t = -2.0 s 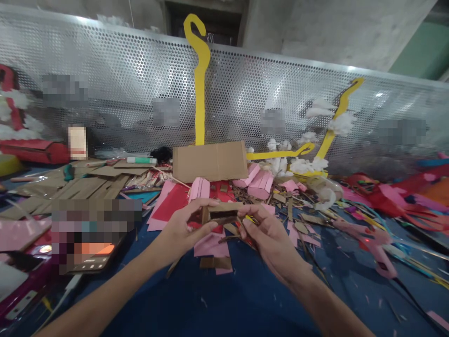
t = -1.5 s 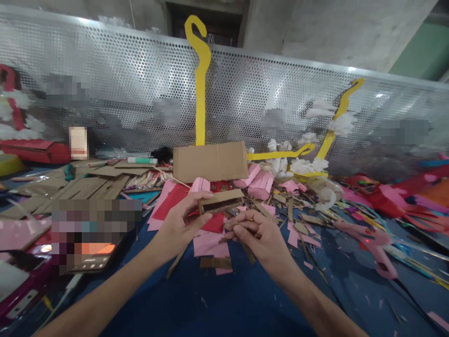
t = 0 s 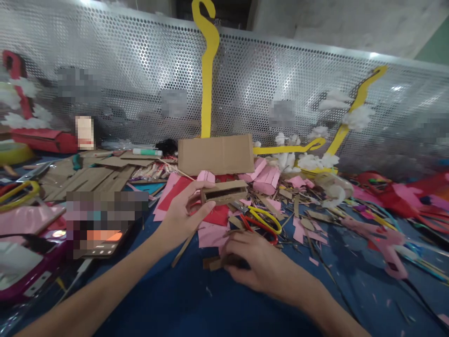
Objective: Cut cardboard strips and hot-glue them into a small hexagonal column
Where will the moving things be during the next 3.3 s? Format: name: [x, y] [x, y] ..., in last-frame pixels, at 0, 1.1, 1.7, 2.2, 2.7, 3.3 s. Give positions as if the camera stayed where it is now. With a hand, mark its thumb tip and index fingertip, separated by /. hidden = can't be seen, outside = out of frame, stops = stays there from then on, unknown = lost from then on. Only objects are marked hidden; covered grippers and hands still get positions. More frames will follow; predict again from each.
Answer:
small hexagonal cardboard column: [224, 194] [227, 219] [233, 204] [233, 205] [230, 210] [228, 213]
narrow cardboard strip: [232, 260] [238, 221] [234, 210] stops
left hand: [213, 201]/[214, 189] [229, 230]/[232, 213] [215, 204]/[219, 201] [218, 207]/[220, 202] [221, 213]/[221, 208] [223, 217]/[220, 213]
right hand: [230, 266]/[223, 268] [241, 225]/[234, 222] [258, 208]/[255, 193] [256, 208]/[251, 196] [250, 212]/[248, 199] [244, 218]/[245, 202]

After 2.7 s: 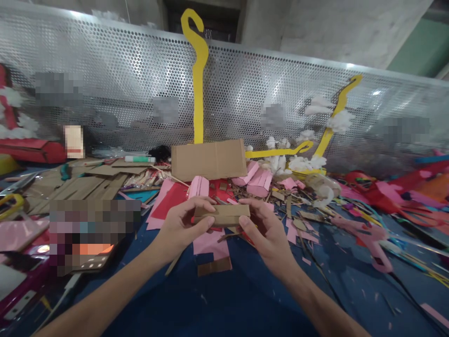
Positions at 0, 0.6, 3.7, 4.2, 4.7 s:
small hexagonal cardboard column: [222, 214] [221, 218] [211, 227] [211, 227] [214, 218]
left hand: [214, 218]/[213, 213] [216, 222]/[213, 218] [210, 208]/[212, 205] [210, 208]/[212, 204] [224, 234]/[222, 205]

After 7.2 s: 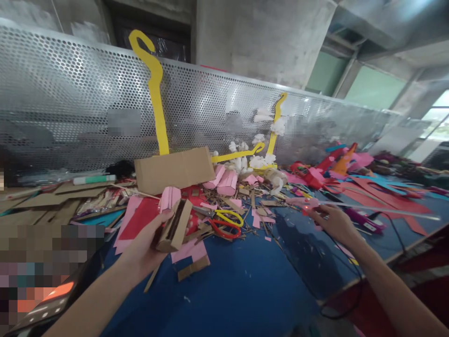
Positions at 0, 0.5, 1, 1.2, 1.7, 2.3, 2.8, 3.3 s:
small hexagonal cardboard column: [175, 226] [174, 227] [178, 224] [179, 225] [180, 230] [181, 239] stops
pink hot glue gun: [304, 204] [287, 197] [298, 192] [275, 188] [228, 195] [237, 207] stops
left hand: [175, 216]/[181, 211] [175, 218]/[181, 212] [178, 217]/[184, 215] [180, 216]/[185, 212] [184, 215]/[185, 211] [186, 223]/[192, 217] [188, 222]/[195, 223] [189, 221]/[196, 221]
right hand: [307, 209]/[312, 216] [290, 203]/[295, 210] [297, 198]/[302, 203] [279, 194]/[280, 202] [225, 204]/[233, 220] [232, 216]/[233, 222] [230, 218]/[237, 227] [231, 218]/[239, 229]

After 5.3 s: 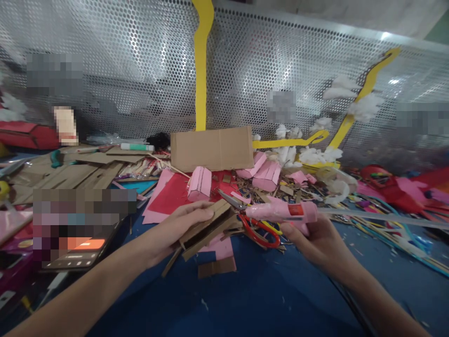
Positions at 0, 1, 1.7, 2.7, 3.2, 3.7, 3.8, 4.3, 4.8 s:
pink hot glue gun: [284, 213] hidden [284, 211] [283, 217] [280, 220] [282, 219] [280, 222] [280, 222] [276, 227]

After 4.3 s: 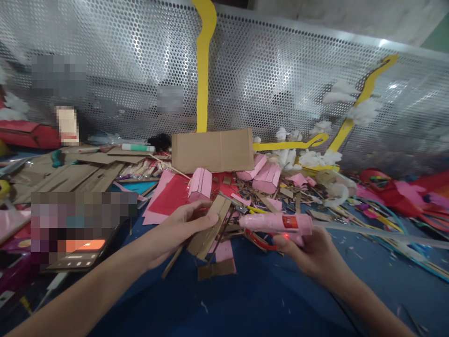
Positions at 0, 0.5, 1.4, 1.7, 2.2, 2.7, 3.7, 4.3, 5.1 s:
small hexagonal cardboard column: [211, 227] [211, 228] [211, 227] [210, 226] [211, 225] [210, 223] [210, 221] stops
pink hot glue gun: [279, 225] [276, 230] [278, 225] [272, 236] [273, 234] [268, 244] [265, 250] [267, 247] [270, 242]
left hand: [222, 214]/[221, 207] [221, 214]/[221, 208] [222, 213]/[221, 206] [221, 213]/[222, 205] [221, 212]/[221, 206] [220, 210]/[219, 204] [221, 209]/[220, 205] [218, 206]/[217, 201] [216, 205]/[213, 198]
right hand: [271, 235]/[258, 231] [268, 240]/[253, 230] [268, 237]/[253, 230] [264, 248]/[250, 240] [266, 245]/[250, 237] [262, 258]/[253, 253] [260, 262]/[269, 272] [262, 260]/[258, 265] [264, 261]/[249, 237]

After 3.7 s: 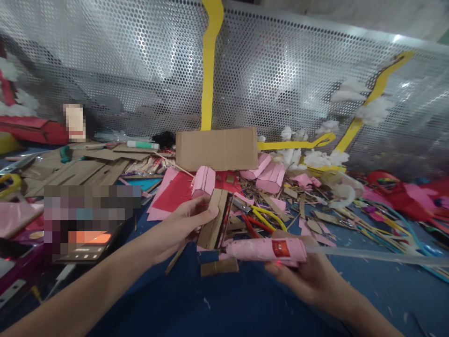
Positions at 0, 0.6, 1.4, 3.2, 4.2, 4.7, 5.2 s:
small hexagonal cardboard column: [214, 219] [214, 217] [213, 216] [213, 215] [213, 208] [211, 208] [211, 204]
pink hot glue gun: [269, 250] [271, 247] [274, 242] [273, 240] [413, 233] [410, 246] [407, 252]
left hand: [225, 207]/[224, 203] [222, 204]/[221, 199] [220, 203]/[217, 196] [220, 203]/[214, 194] [221, 204]/[215, 193] [217, 199]/[213, 194] [217, 199]/[210, 190]
right hand: [264, 262]/[272, 272] [266, 259]/[261, 264] [268, 261]/[253, 236] [268, 256]/[255, 236] [398, 233]/[385, 248] [395, 251]/[396, 263] [428, 296]/[431, 289]

